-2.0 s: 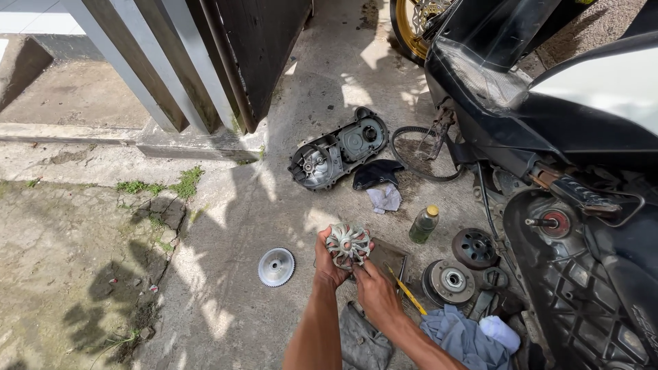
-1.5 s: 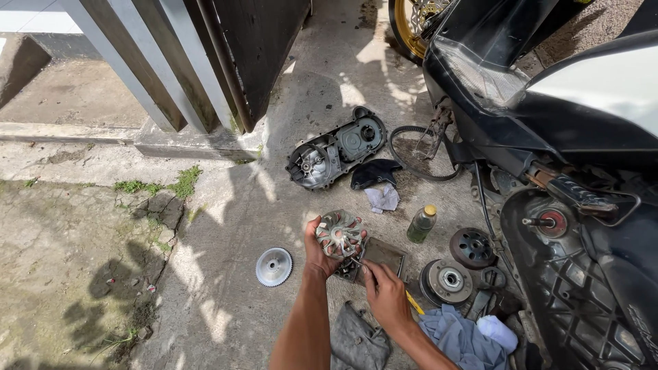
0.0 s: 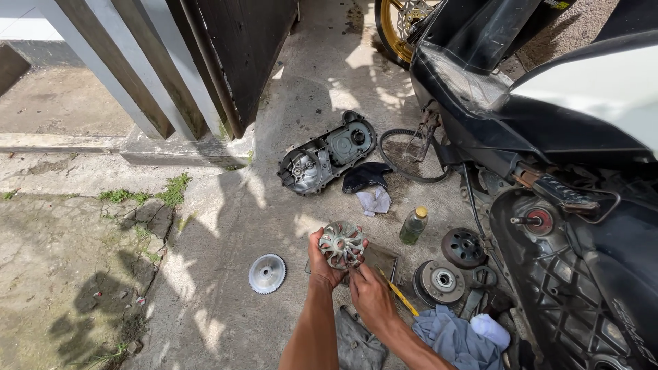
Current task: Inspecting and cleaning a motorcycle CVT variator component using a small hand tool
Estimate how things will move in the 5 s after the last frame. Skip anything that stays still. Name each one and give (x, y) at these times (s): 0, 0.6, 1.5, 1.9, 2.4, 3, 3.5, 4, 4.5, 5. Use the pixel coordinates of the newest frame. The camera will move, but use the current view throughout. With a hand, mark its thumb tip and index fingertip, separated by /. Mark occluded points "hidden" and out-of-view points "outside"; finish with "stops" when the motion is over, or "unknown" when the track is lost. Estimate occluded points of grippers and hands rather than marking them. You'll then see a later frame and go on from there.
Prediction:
left hand: (320, 229)/(342, 224) (322, 227)/(347, 222) (318, 223)/(339, 217) (325, 229)/(346, 227) (328, 229)/(349, 230) (331, 228)/(352, 226) (326, 221)/(346, 221) (328, 217)/(350, 217) (327, 223)/(349, 224) (325, 225)/(348, 223)

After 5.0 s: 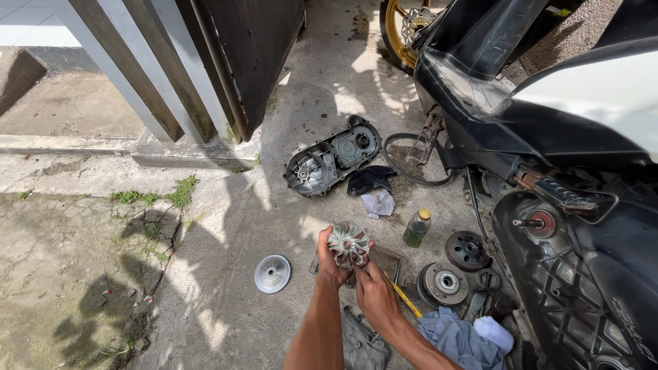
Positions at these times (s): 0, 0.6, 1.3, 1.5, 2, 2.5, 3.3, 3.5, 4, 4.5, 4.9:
finned metal variator pulley: (349, 245) (353, 247) (347, 246) (348, 244) (330, 236) (341, 241) (347, 243) (350, 246) (345, 245) (347, 246) (344, 241)
small thin metal hand tool: (357, 263) (361, 255) (356, 268) (358, 258) (363, 275) (352, 262) (356, 265) (360, 258) (356, 268) stops
left hand: (328, 228)/(351, 225) (334, 230)/(354, 232) (327, 228)/(347, 227) (325, 229)/(345, 226) (307, 226)/(323, 210) (312, 224)/(343, 215) (327, 228)/(348, 224) (328, 230)/(348, 226) (323, 230)/(343, 225) (326, 230)/(346, 226) (321, 227)/(341, 221)
right hand: (361, 281)/(355, 267) (360, 272)/(357, 261) (361, 283)/(356, 271) (360, 276)/(355, 264) (369, 285)/(367, 278) (361, 282)/(355, 267) (358, 283)/(357, 268) (356, 280)/(354, 263) (355, 284)/(353, 275) (354, 280)/(354, 273) (362, 280)/(358, 266)

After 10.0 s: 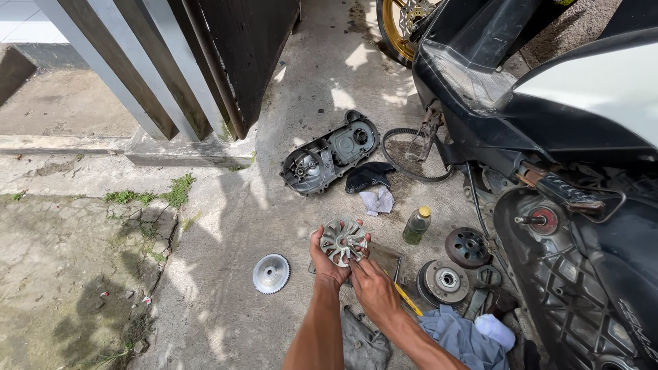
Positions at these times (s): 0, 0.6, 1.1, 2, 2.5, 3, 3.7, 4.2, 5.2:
right hand: (355, 274)/(353, 261) (366, 265)/(364, 252) (357, 271)/(354, 258) (358, 275)/(353, 258) (354, 276)/(352, 262) (358, 274)/(354, 260) (358, 275)/(353, 262) (356, 271)/(352, 261) (354, 264)/(350, 255)

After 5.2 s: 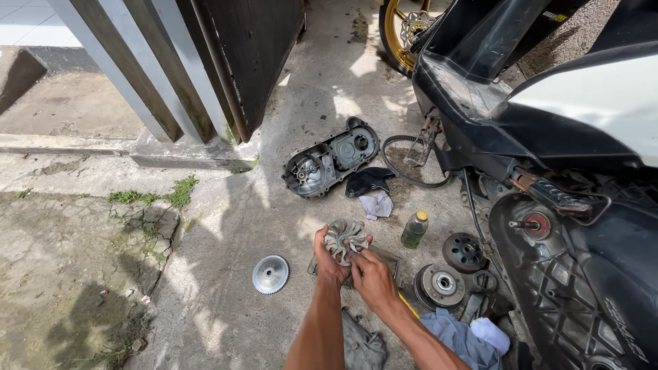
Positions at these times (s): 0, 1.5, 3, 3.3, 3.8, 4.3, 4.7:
small thin metal hand tool: (354, 249) (352, 259) (348, 263) (350, 257) (351, 247) (352, 246) (353, 252)
left hand: (324, 227)/(344, 222) (319, 224)/(340, 221) (318, 227)/(333, 210) (317, 224)/(330, 207) (322, 226)/(336, 208) (322, 225)/(337, 209) (326, 225)/(342, 209)
right hand: (355, 263)/(351, 255) (359, 275)/(357, 262) (346, 276)/(345, 267) (349, 272)/(348, 259) (349, 264)/(347, 255) (349, 263)/(348, 254) (350, 270)/(349, 263)

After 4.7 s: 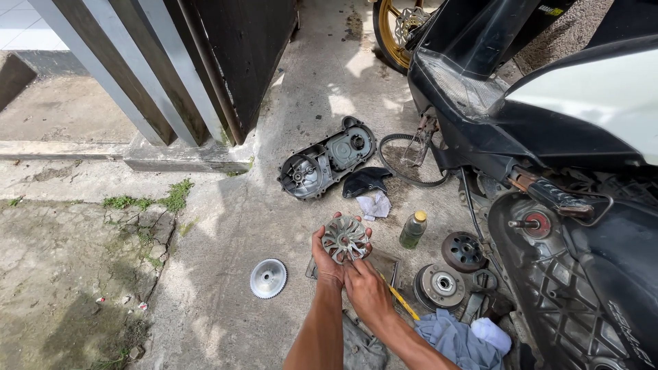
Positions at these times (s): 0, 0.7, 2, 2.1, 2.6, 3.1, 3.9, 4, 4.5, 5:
finned metal variator pulley: (344, 239) (347, 238) (354, 248) (351, 250) (347, 255) (351, 259) (350, 262) (349, 261) (348, 260) (348, 254)
left hand: (324, 228)/(339, 212) (325, 226)/(340, 209) (345, 218)/(363, 223) (341, 222)/(360, 223) (344, 224)/(361, 232) (345, 228)/(365, 237) (344, 236)/(366, 242) (342, 233)/(364, 239) (343, 233)/(365, 237) (338, 233)/(359, 227)
right hand: (348, 274)/(348, 266) (350, 268)/(349, 254) (363, 261)/(357, 260) (366, 255)/(360, 253) (366, 261)/(362, 260) (357, 264)/(351, 260) (353, 274)/(348, 265) (360, 264)/(355, 255) (352, 270)/(347, 261) (355, 263)/(349, 254)

